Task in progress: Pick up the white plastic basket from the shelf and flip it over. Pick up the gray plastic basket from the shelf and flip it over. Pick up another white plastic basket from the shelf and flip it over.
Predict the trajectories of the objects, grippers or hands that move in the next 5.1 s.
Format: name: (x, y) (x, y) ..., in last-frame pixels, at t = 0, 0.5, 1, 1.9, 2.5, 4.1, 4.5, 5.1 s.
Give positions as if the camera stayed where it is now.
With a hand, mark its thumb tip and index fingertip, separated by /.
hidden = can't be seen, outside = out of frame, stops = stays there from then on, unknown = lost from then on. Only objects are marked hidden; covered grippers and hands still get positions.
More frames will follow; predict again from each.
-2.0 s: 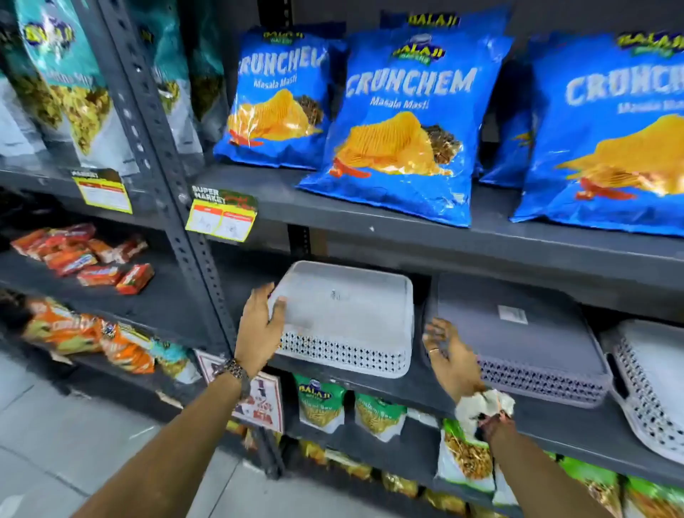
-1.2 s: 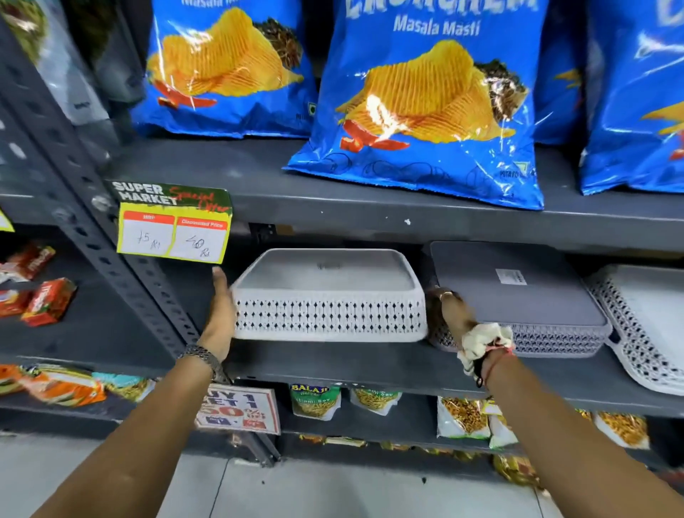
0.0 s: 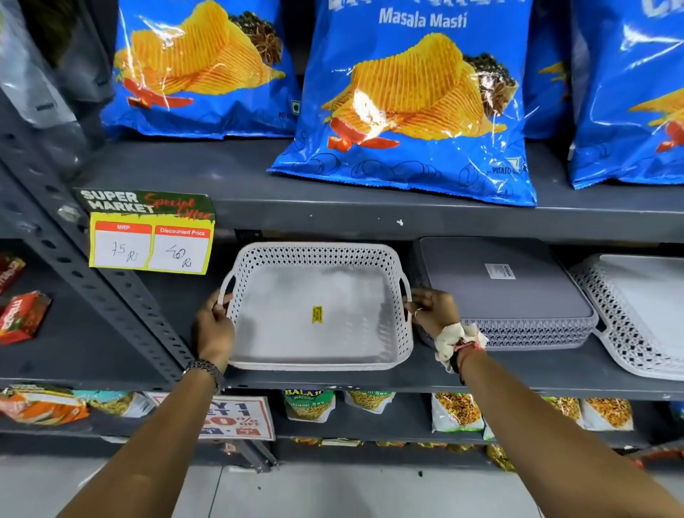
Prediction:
white plastic basket: (316, 307) (295, 307) stops
gray plastic basket: (502, 292) (502, 292) (509, 295) (536, 292) (513, 311) stops
white plastic basket: (637, 313) (637, 313) (637, 313) (637, 313) (637, 313) outside outside outside
left hand: (214, 309)/(224, 291) (293, 293)/(305, 273) (449, 284)/(429, 287) (453, 298)/(449, 281) (424, 325)/(421, 297) (652, 300)/(617, 306) outside (624, 317)/(605, 306)
right hand: (411, 308)/(409, 293) (536, 316)/(528, 301) (590, 292)/(576, 299) (641, 308)/(625, 292) (601, 312)/(599, 306) outside outside outside

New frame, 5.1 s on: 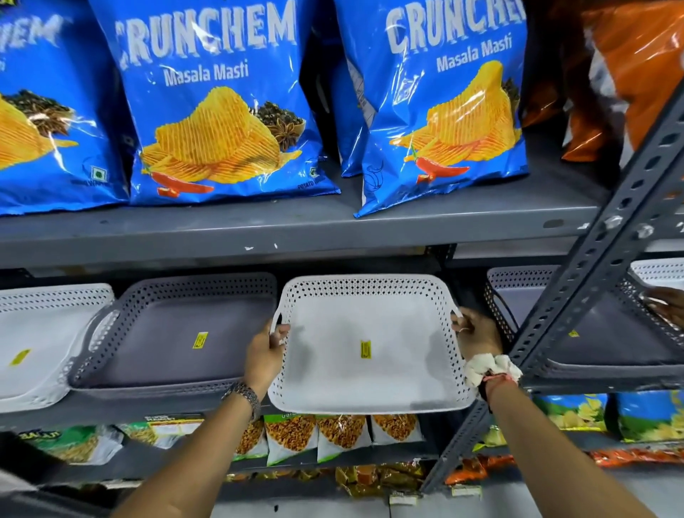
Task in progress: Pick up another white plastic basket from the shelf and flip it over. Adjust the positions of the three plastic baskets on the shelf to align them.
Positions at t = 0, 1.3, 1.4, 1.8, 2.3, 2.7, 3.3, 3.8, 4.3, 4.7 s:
white plastic basket: (41, 344) (41, 344) (41, 344) (44, 351) (54, 346) (49, 346) (52, 338) (69, 306) (70, 305) (61, 327)
gray plastic basket: (184, 336) (184, 336) (184, 336) (184, 336) (181, 336) (179, 336) (183, 320) (196, 295) (198, 293) (186, 318)
white plastic basket: (368, 344) (377, 324) (377, 324) (362, 332) (353, 328) (353, 327) (350, 319) (345, 294) (344, 293) (340, 311)
left hand: (283, 330)/(283, 320) (70, 348)/(52, 332) (72, 350)/(53, 337) (92, 352)/(86, 356) (87, 349)/(91, 335) (92, 353)/(85, 358) (98, 342)/(98, 348) (116, 306)/(119, 307) (121, 306)/(120, 306) (102, 337)/(102, 339)
right hand: (462, 326)/(455, 316) (308, 329)/(315, 322) (292, 331)/(304, 322) (268, 345)/(289, 326) (273, 345)/(278, 325) (266, 347)/(283, 339) (273, 335)/(275, 336) (274, 304)/(281, 305) (272, 305)/(280, 307) (268, 334)/(273, 332)

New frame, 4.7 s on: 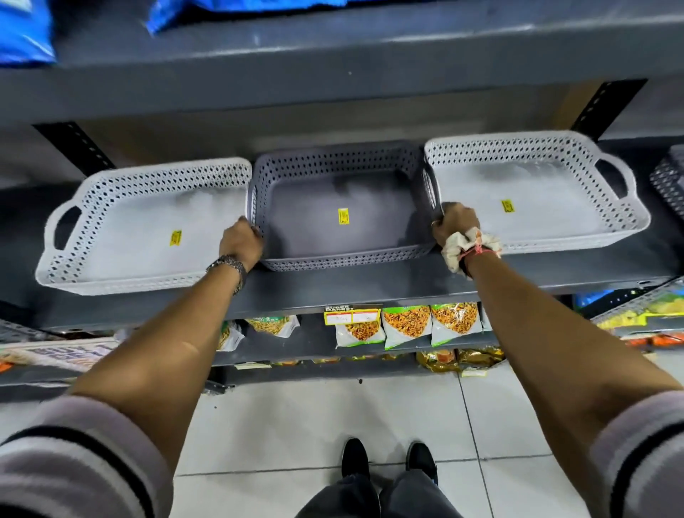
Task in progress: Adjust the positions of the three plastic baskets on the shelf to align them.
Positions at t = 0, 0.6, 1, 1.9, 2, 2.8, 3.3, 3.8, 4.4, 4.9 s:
white plastic basket: (157, 226) (146, 247) (142, 249) (142, 250) (142, 250) (132, 252) (129, 253) (130, 252) (133, 254) (135, 257)
gray plastic basket: (343, 207) (344, 226) (344, 230) stops
white plastic basket: (529, 194) (540, 212) (542, 215) (544, 216) (543, 216) (546, 216) (538, 216) (544, 215) stops
left hand: (252, 230)/(247, 233) (249, 251)/(244, 255) (248, 258)/(245, 259) (250, 257)/(247, 261) (249, 257)/(247, 260) (231, 270)/(230, 270) (229, 270)/(229, 274) (232, 272)/(230, 270) (231, 268)/(228, 274) (255, 274)/(235, 291)
right hand: (440, 222)/(438, 221) (446, 242)/(447, 240) (447, 247)/(450, 246) (447, 248)/(451, 246) (447, 248)/(451, 247) (450, 241)/(454, 239) (460, 258)/(461, 247) (462, 259)/(458, 253) (464, 257)/(460, 259) (468, 258)/(463, 259)

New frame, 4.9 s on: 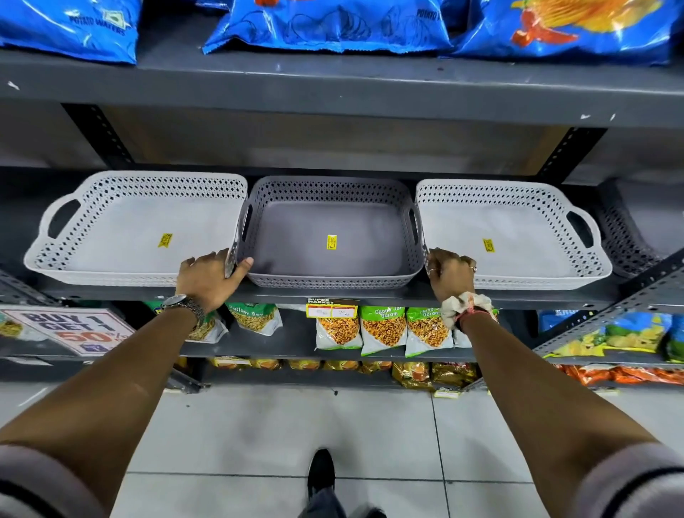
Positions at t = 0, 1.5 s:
left hand: (250, 259)/(229, 273) (247, 255)/(217, 229)

